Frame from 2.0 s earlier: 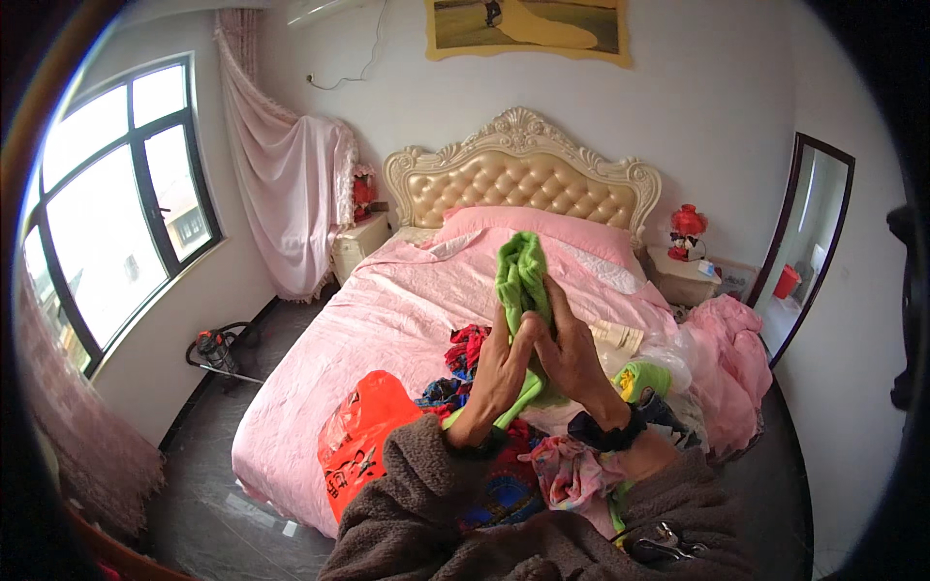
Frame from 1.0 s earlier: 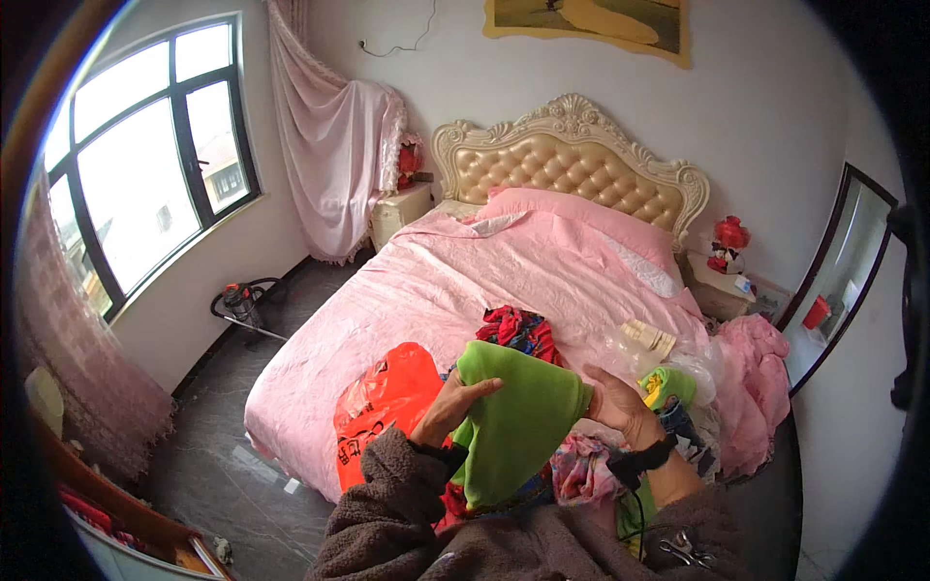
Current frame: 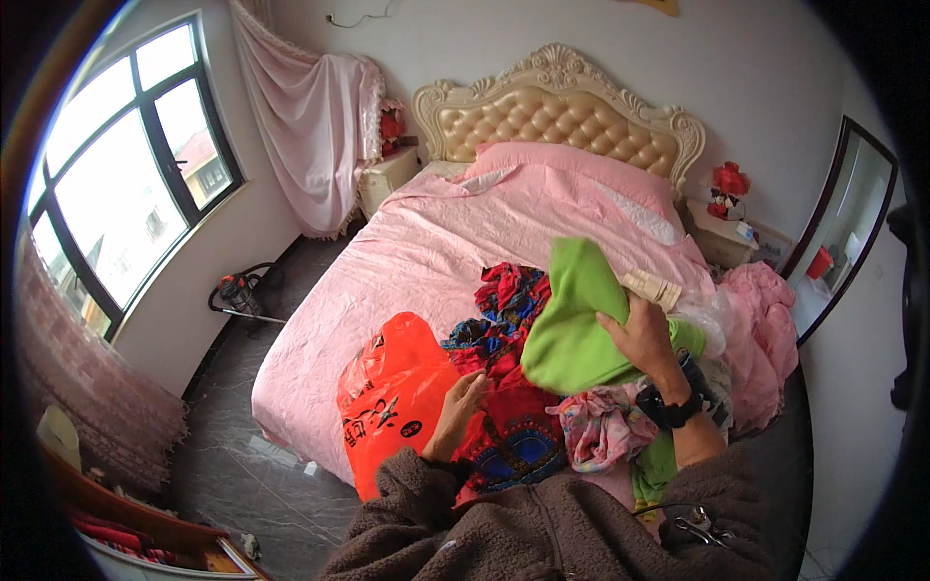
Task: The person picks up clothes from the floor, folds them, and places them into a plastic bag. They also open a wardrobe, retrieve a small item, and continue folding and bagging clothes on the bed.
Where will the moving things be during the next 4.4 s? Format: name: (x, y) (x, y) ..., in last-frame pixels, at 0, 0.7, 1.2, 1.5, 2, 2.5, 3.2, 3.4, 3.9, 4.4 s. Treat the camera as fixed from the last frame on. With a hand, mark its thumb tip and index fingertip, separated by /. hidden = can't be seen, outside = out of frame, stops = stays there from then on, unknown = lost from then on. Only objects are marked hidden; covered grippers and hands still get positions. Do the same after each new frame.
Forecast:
green fleece pants: (578, 327) (519, 406) (524, 412) (523, 409) (525, 394) (513, 385) stops
green and yellow child's top: (686, 338) (686, 338) (686, 338) (686, 338) (686, 338) (686, 338) (686, 338) (686, 338) (678, 346) (722, 294)
left hand: (480, 377)/(484, 370) (493, 442)/(479, 418) (508, 431)/(493, 416) (510, 428)/(506, 405) (507, 405)/(502, 383) (530, 422)/(520, 391) (508, 434)/(503, 406) (496, 440)/(496, 416) (501, 447)/(513, 427) (511, 437)/(518, 411)
right hand: (598, 318)/(609, 288) (533, 453)/(520, 435) (541, 401)/(556, 384) (542, 408)/(546, 392) (551, 387)/(554, 371) (526, 383)/(532, 349) (573, 359)/(572, 355) (663, 360)/(667, 359) (672, 350)/(692, 344) (746, 327)/(754, 315)

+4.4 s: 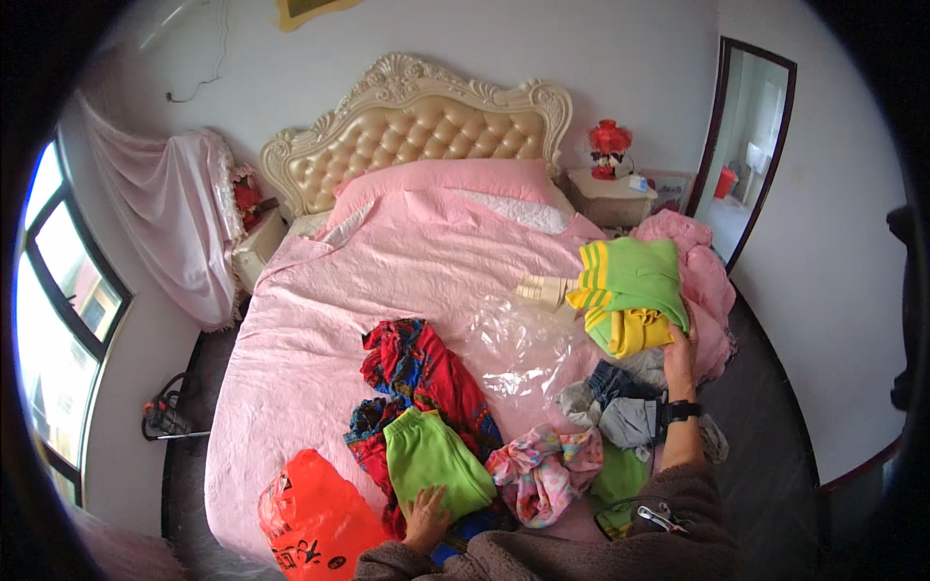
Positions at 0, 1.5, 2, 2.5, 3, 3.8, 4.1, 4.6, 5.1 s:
green fleece pants: (434, 463) (434, 463) (434, 463) (404, 439) (401, 437) (381, 436) (371, 414) (385, 427) (458, 473)
green and yellow child's top: (632, 293) (441, 491) (454, 478) (427, 483) (427, 479) (415, 481) (412, 466) (428, 478) (519, 429)
left hand: (448, 512)/(444, 484) (431, 516)/(437, 494) (436, 498)/(432, 493) (425, 501)/(413, 488) (422, 500)/(428, 494) (413, 498)/(399, 484) (410, 494)/(383, 466) (432, 498)/(393, 469) outside/(322, 568)
right hand: (672, 321)/(677, 300) (460, 499)/(462, 441) (469, 482)/(474, 450) (439, 492)/(452, 448) (437, 485)/(450, 443) (428, 482)/(428, 441) (441, 475)/(438, 430) (460, 487)/(449, 446) (568, 438)/(539, 434)

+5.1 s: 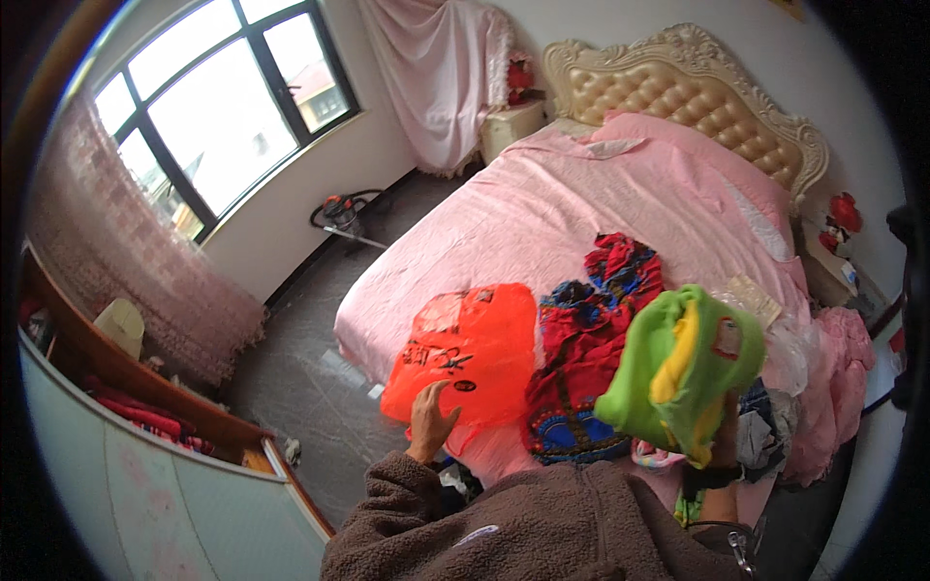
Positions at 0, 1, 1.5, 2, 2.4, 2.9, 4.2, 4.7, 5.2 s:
green fleece pants: (636, 370) (629, 380) (569, 381) (551, 442) (568, 391) (562, 373) hidden (541, 321) (501, 374)
green and yellow child's top: (705, 363) (700, 392) (645, 383) (594, 418) (598, 388) (610, 379) (667, 352) (582, 312) (525, 350)
red plastic bag: (465, 356) (479, 335) (507, 357) (564, 328) (609, 306) (620, 275) (643, 362) (585, 336) (542, 370)
left hand: (461, 411)/(449, 383) (500, 316)/(495, 320) (561, 291)/(567, 281) (595, 336)/(608, 318) (567, 380)/(583, 363) (552, 356)/(527, 303) (595, 425)/(572, 410) (555, 383)/(500, 333) (444, 406)/(452, 403)
right hand: (732, 395)/(710, 381) (724, 422)/(711, 405) (675, 407)/(662, 391) (590, 415)/(596, 365) (614, 372)/(618, 350) (641, 363)/(653, 341) (624, 363)/(641, 337) (536, 361)/(546, 321) (527, 405)/(512, 373)

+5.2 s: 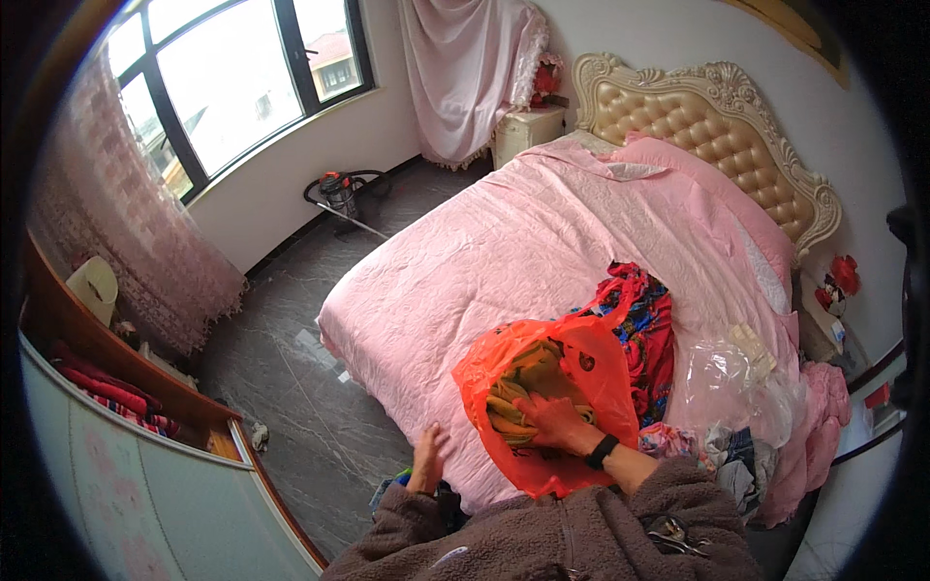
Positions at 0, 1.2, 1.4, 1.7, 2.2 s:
green fleece pants: (511, 407) (496, 430) (491, 395) (496, 384) (483, 393)
green and yellow child's top: (535, 381) (516, 424) (518, 395) (518, 382) (504, 387)
red plastic bag: (545, 399) (520, 413) (535, 400) (533, 386) (530, 399)
left hand: (439, 427)/(446, 423) (465, 407)/(485, 401) (456, 393)/(484, 384) (448, 414)/(472, 410) (479, 433)/(506, 425)
right hand: (530, 438)/(518, 403) (502, 423)/(491, 387) (523, 450)/(502, 394) (523, 433)/(497, 376) (519, 439)/(491, 380)

